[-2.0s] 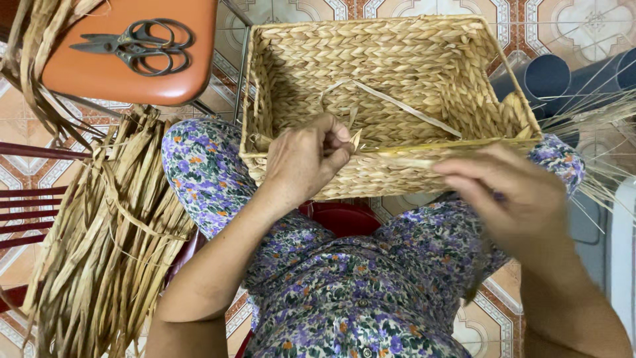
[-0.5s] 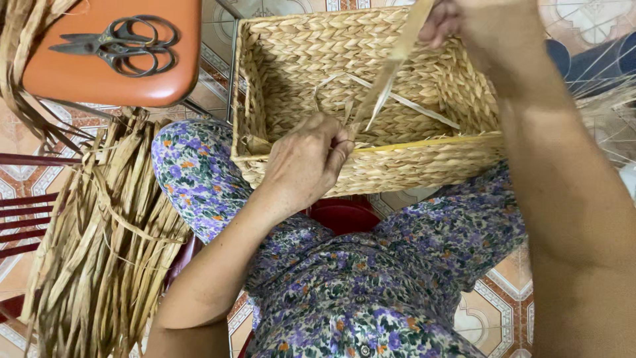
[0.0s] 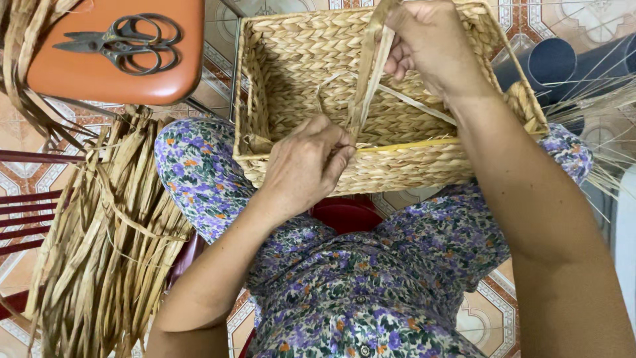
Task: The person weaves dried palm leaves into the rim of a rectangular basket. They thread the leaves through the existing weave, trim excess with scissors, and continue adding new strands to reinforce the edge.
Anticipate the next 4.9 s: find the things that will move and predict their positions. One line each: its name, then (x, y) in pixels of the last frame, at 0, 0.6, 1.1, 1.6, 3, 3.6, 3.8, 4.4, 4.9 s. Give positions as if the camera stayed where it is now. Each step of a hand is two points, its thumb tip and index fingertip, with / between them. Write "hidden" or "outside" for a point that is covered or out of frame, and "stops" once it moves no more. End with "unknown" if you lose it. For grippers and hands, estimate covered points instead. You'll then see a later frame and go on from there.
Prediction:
long dried palm leaf strip: (381, 15) (350, 32) (350, 46) (343, 50) (385, 245) (460, 206) (458, 221) (383, 21) (424, 30)
right hand: (387, 8)/(376, 31) (351, 69)/(348, 75) (352, 68)/(351, 71) (341, 89)/(340, 89) (418, 304)/(410, 310) (531, 236)/(491, 222) (568, 257)/(497, 234) unknown

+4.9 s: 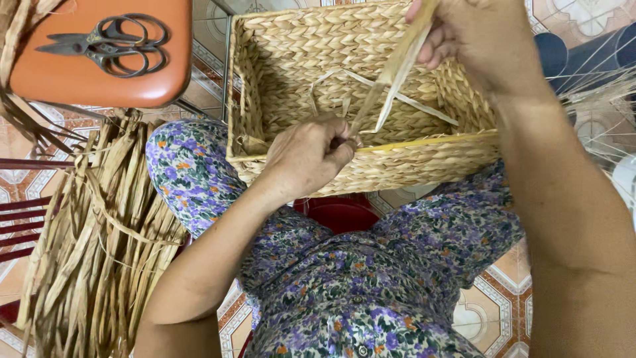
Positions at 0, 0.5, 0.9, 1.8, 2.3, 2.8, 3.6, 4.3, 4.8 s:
long dried palm leaf strip: (417, 25) (431, 30) (408, 11) (408, 32) (372, 24) (350, 34) (359, 30) (347, 28) (352, 30)
left hand: (351, 148)/(347, 143) (368, 148)/(364, 102) (365, 125)/(365, 127) (350, 161)/(342, 149) (349, 162)/(337, 139) (350, 162)/(341, 149) (356, 143)/(349, 143) (345, 165)/(341, 143) (344, 150)/(334, 147)
right hand: outside/(421, 18) outside/(433, 4) outside (409, 29)/(403, 34) (374, 49)/(371, 53) (366, 79)/(360, 76) (353, 99)/(352, 96) (352, 107)/(351, 106) (353, 122)/(357, 136)

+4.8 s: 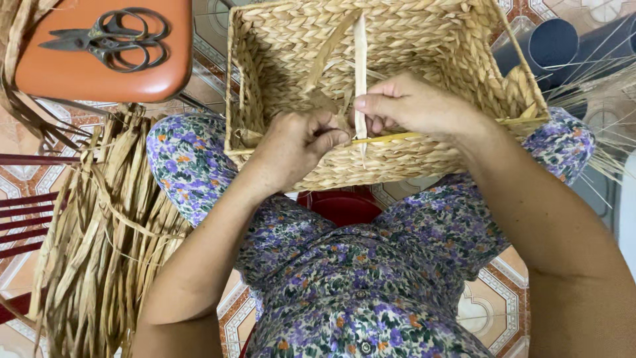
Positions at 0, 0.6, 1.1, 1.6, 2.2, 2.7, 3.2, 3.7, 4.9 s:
rectangular woven basket: (378, 92) (376, 91) (375, 88) (375, 85) (374, 86) (369, 84) (353, 81) stops
long dried palm leaf strip: (353, 20) (382, 106) (386, 214) (385, 256) (442, 258) outside outside (349, 18) (345, 39)
left hand: (346, 142)/(336, 139) (350, 130)/(339, 134) (353, 130)/(340, 134) (354, 128)/(340, 134) (341, 145)/(349, 133) (347, 140)/(337, 138) (330, 146)/(319, 145) (329, 153)/(317, 141) (337, 153)/(325, 134)
right hand: (355, 114)/(359, 128) (367, 166)/(367, 151) (430, 322)/(429, 327) (341, 249)/(332, 243) (513, 310)/(476, 287) unknown

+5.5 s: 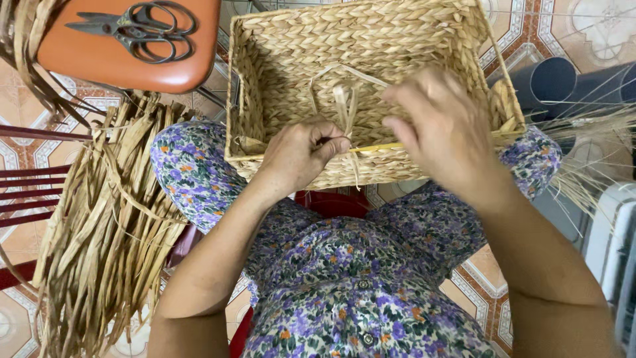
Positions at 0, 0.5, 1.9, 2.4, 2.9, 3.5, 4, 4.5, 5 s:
long dried palm leaf strip: (345, 109) (403, 244) (384, 34) (397, 37) (377, 50) (364, 68) (356, 116) (349, 244) (483, 249)
left hand: (348, 145)/(339, 142) (349, 142)/(335, 141) (350, 149)/(349, 143) (354, 160)/(348, 146) (349, 158)/(344, 144) (352, 156)/(361, 146) (352, 144)/(348, 143) (354, 139)/(346, 139) (342, 164)/(344, 151)
right hand: (377, 128)/(381, 105) (414, 254)/(404, 249) unknown

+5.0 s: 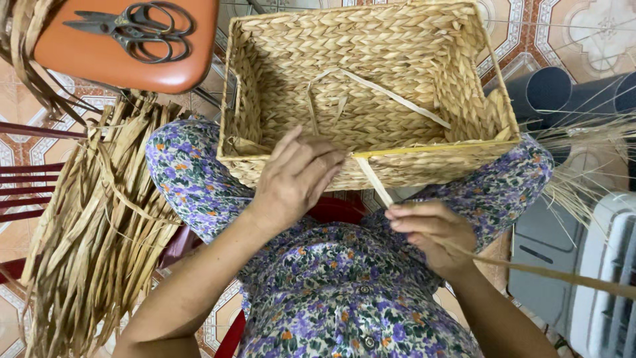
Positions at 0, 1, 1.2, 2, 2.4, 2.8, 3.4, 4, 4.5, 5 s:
long dried palm leaf strip: (477, 258) (359, 41) (390, 43) (379, 52) (374, 55) (364, 69) (361, 116) (350, 247) (512, 190) (398, 46)
left hand: (337, 169)/(339, 156) (352, 146)/(347, 145) (349, 146)/(342, 147) (349, 162)/(342, 152) (352, 163)/(341, 151) (347, 160)/(338, 152) (350, 151)/(349, 147) (354, 149)/(347, 148) (342, 161)/(350, 153) (350, 164)/(347, 149)
right hand: (405, 234)/(398, 228) (370, 3)/(377, 16) (407, 1)/(403, 15) (387, 32)/(376, 51) (374, 55)/(370, 66) (370, 67)/(364, 77) (359, 181)/(357, 165) (355, 189)/(349, 179) (444, 180)/(429, 179) (423, 19)/(412, 25)

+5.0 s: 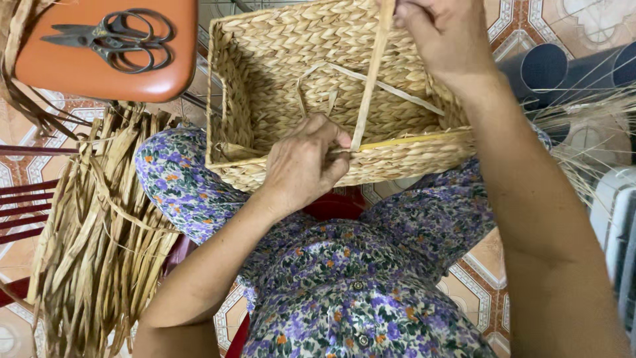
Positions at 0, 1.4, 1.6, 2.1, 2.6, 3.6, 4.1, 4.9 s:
long dried palm leaf strip: (383, 35) (354, 114) (355, 111) (416, 242) (513, 155) (387, 61) (378, 57) (377, 67)
left hand: (343, 159)/(339, 145) (356, 146)/(341, 146) (353, 143)/(345, 141) (356, 143)/(340, 143) (333, 160)/(351, 144) (368, 156)/(354, 138) (366, 156)/(354, 138) (358, 160)/(359, 143)
right hand: (406, 5)/(396, 11) (380, 108)/(382, 100) (352, 186)/(353, 175) (363, 204)/(359, 180) (475, 158)/(455, 158) (394, 50)/(382, 58) (383, 42)/(377, 58) (377, 80)/(370, 81)

